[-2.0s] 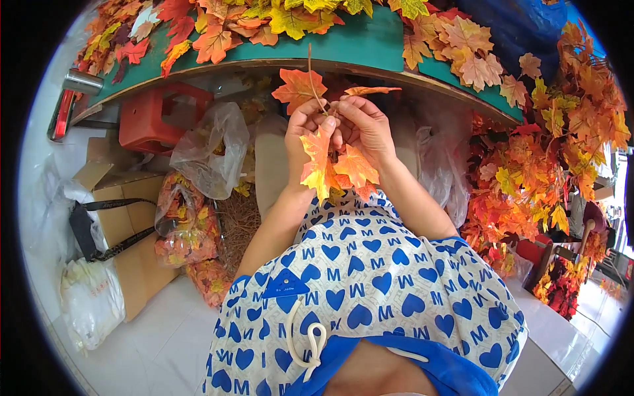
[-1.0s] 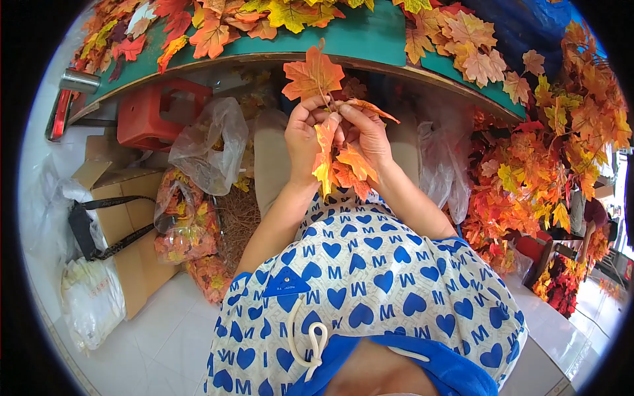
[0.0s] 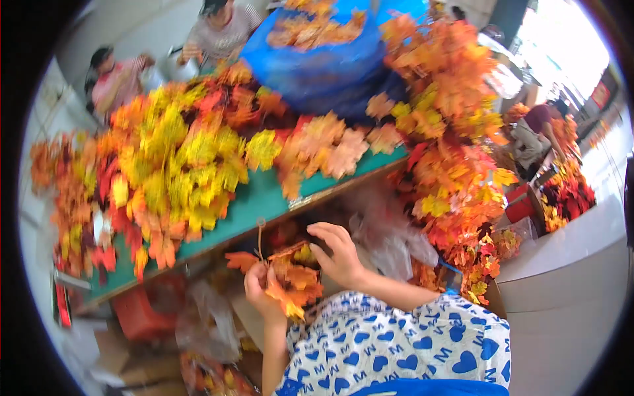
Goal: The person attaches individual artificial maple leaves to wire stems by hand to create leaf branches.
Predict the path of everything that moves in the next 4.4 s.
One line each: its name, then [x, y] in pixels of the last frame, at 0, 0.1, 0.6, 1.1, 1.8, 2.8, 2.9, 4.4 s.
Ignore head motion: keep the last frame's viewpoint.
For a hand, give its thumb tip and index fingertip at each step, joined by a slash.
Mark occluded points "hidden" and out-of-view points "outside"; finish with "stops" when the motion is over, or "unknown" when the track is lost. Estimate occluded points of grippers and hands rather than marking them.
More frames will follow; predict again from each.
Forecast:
autumn maple leaf garland: [287, 279] [303, 265] [423, 117] [439, 99] [439, 90] [438, 96] [439, 108] [508, 182]
left hand: [270, 269]/[263, 263] [293, 256]/[287, 249] [411, 162]/[413, 136] [301, 255]/[299, 244] [297, 266]/[296, 255] [299, 272]/[290, 254] [301, 271]/[292, 255] [354, 272]/[356, 252]
right hand: [317, 241]/[315, 231] [317, 243]/[314, 229] [433, 89]/[435, 81] [475, 17]/[475, 19] [468, 20]/[470, 17] [461, 31]/[460, 29] [459, 38]/[457, 37] [573, 174]/[569, 168]

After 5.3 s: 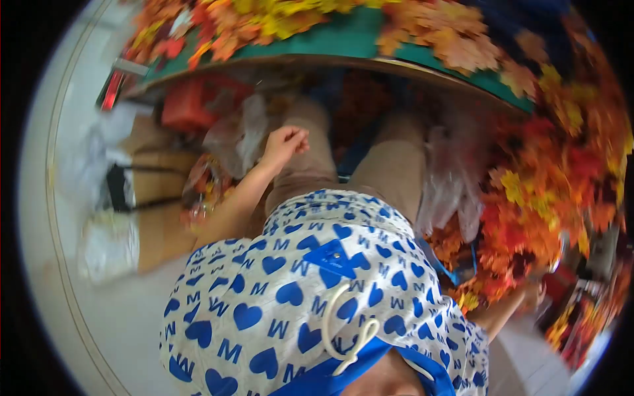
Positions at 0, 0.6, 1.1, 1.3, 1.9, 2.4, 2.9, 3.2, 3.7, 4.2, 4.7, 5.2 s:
brown branched wire stem: hidden hidden hidden hidden [262, 231] [276, 218] [330, 206] [316, 208] [329, 213] [513, 198] [416, 175] [433, 178]
left hand: [302, 131]/[306, 133] [274, 201]/[278, 203] [313, 205]/[310, 192] [310, 198]/[303, 192] [257, 238]/[256, 234] [255, 236]/[242, 216] [313, 212]/[305, 207] [299, 220]/[294, 207] [324, 186]/[316, 168] [224, 251]/[222, 248] [311, 217]/[308, 211] [409, 189]/[411, 189]
right hand: [543, 284]/[545, 280] [440, 162]/[429, 151] [415, 181]/[409, 176] [416, 182]/[410, 177] [310, 187]/[295, 176] [277, 199]/[283, 200] [368, 203]/[361, 211] [361, 215]/[355, 213] [360, 202]/[354, 203] [543, 155]/[532, 151] [468, 163]/[454, 169] [479, 153]/[473, 145]

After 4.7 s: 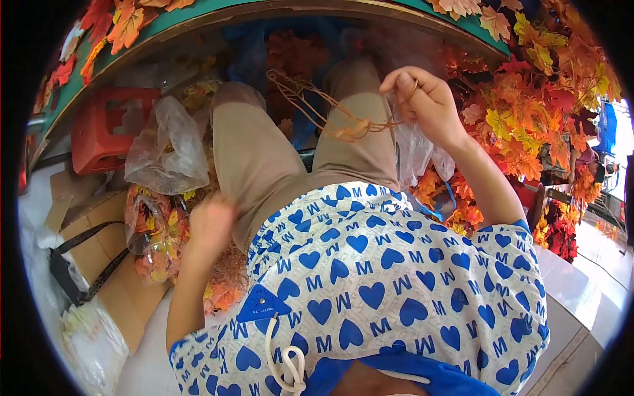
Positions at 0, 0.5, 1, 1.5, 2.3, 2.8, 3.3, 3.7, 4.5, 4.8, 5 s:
brown branched wire stem: [335, 111] [360, 110] [351, 149] [307, 140] [271, 134] [283, 108] [295, 106] [272, 98] [275, 91] [256, 105] [254, 109]
left hand: [236, 210]/[230, 204] [332, 133]/[335, 133] [68, 256]/[71, 249] [85, 235]/[89, 229] [187, 120]/[209, 111] [183, 73]/[206, 61] [275, 131]/[283, 119] [270, 135]/[276, 110] [270, 126]/[280, 121] [261, 143]/[266, 134] [257, 148]/[260, 135]
right hand: [401, 75]/[384, 89] [412, 66]/[402, 59] [504, 100]/[512, 96] [415, 74]/[396, 71] [365, 52]/[367, 42] [291, 126]/[277, 122] [300, 78]/[290, 72] [302, 109]/[299, 102] outside outside outside

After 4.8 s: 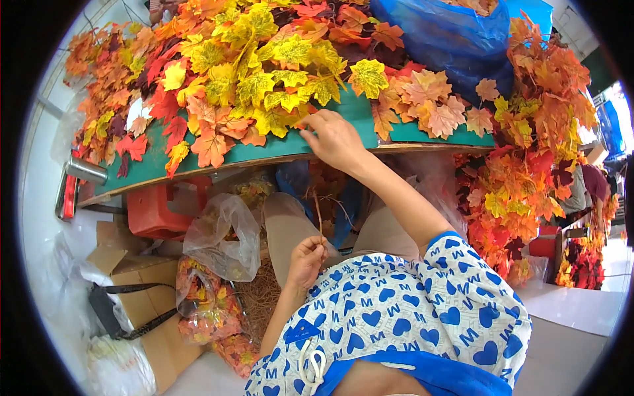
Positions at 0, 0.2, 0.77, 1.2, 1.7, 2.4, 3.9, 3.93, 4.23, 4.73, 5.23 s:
brown branched wire stem: [319, 218] [316, 219] [312, 225] [315, 220] [313, 219] [310, 215] [318, 215] [318, 214] [316, 213] [315, 212] [328, 233]
orange dark-veined maple leaf pair: hidden hidden hidden hidden hidden hidden hidden hidden hidden [330, 36] [416, 45]
cluster of orange maple leaves: hidden hidden hidden hidden hidden [195, 88] [337, 104] [337, 104] [337, 104] [327, 79] [343, 122]
left hand: [323, 244]/[326, 238] [318, 247]/[320, 238] [316, 250]/[317, 241] [318, 245]/[319, 238] [314, 244]/[316, 239] [314, 243]/[317, 238] [323, 233]/[325, 221] [323, 234]/[324, 223] [321, 234]/[322, 222] [324, 229]/[323, 218] [319, 221]/[313, 210]
right hand: [308, 132]/[311, 119] [326, 108]/[336, 81] [234, 115]/[223, 92] [234, 82]/[234, 64] [251, 76]/[245, 71] [211, 74]/[216, 72] [346, 82]/[333, 76] [346, 77]/[331, 72] [345, 79]/[344, 77] [366, 24]/[369, 23] [390, 58]/[386, 60]

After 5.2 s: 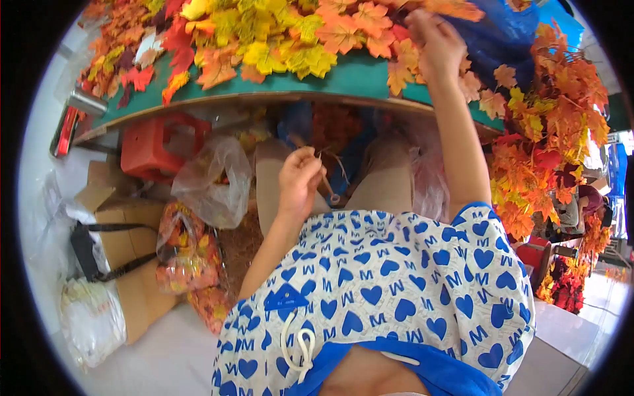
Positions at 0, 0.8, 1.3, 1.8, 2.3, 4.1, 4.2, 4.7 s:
brown branched wire stem: [324, 176] [339, 170] [331, 171] [305, 147] [297, 146] [318, 135] stops
orange dark-veined maple leaf pair: [446, 10] [336, 123] [336, 138] [330, 189] [326, 173] [343, 152] stops
yellow maple leaf pair: hidden hidden [292, 57] [292, 57] [280, 44] [335, 114] stops
left hand: [316, 162]/[313, 150] [335, 156]/[327, 143] [331, 165]/[326, 153] [313, 161]/[319, 158] [307, 162]/[309, 145] [328, 139]/[311, 115] [329, 140]/[314, 117] [331, 140]/[316, 117]
right hand: [418, 15]/[414, 17] [345, 142]/[344, 139] [337, 158]/[338, 154] [323, 121]/[322, 119] [289, 37]/[286, 35] [341, 125]/[339, 124] [341, 126]/[341, 123] [339, 130]/[343, 124]

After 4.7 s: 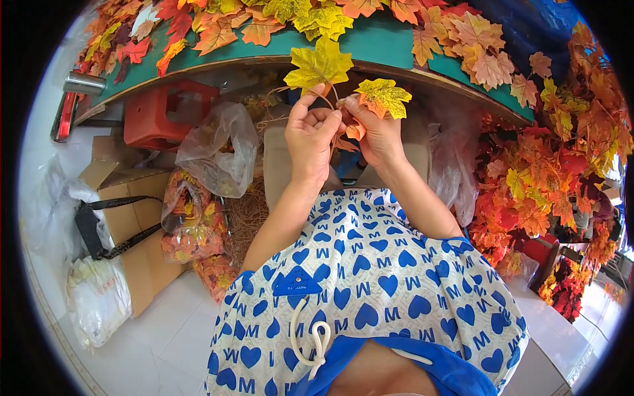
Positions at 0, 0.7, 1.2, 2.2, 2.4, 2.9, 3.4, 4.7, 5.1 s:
brown branched wire stem: [328, 103] [330, 101] [332, 110] [353, 108] [340, 135] [345, 99] [340, 99] [347, 122] [346, 123]
orange dark-veined maple leaf pair: [356, 129] [355, 128] [359, 141] hidden hidden [326, 177] [307, 189] [351, 183] [353, 182]
yellow maple leaf pair: [349, 81] [349, 83] [365, 98] [322, 146] [317, 147] [311, 136] [328, 160] [352, 160] [351, 155]
tan-orange maple leaf pair: [426, 39] [426, 39] [426, 39] [424, 40] [424, 42] [426, 42] hidden [357, 98] [356, 100]
left hand: [339, 113]/[323, 87] [340, 112]/[326, 86] [341, 122]/[330, 95] [307, 134]/[309, 117] [304, 135]/[309, 123] [310, 143]/[308, 123] [317, 141]/[317, 129] [349, 124]/[345, 114] [345, 125]/[344, 114]
right hand: [349, 102]/[354, 95] [351, 100]/[352, 99] [354, 119]/[355, 116] [419, 37]/[421, 30] [423, 35]/[429, 35] [425, 28]/[421, 19] outside [357, 113]/[358, 107] [354, 117]/[355, 111]

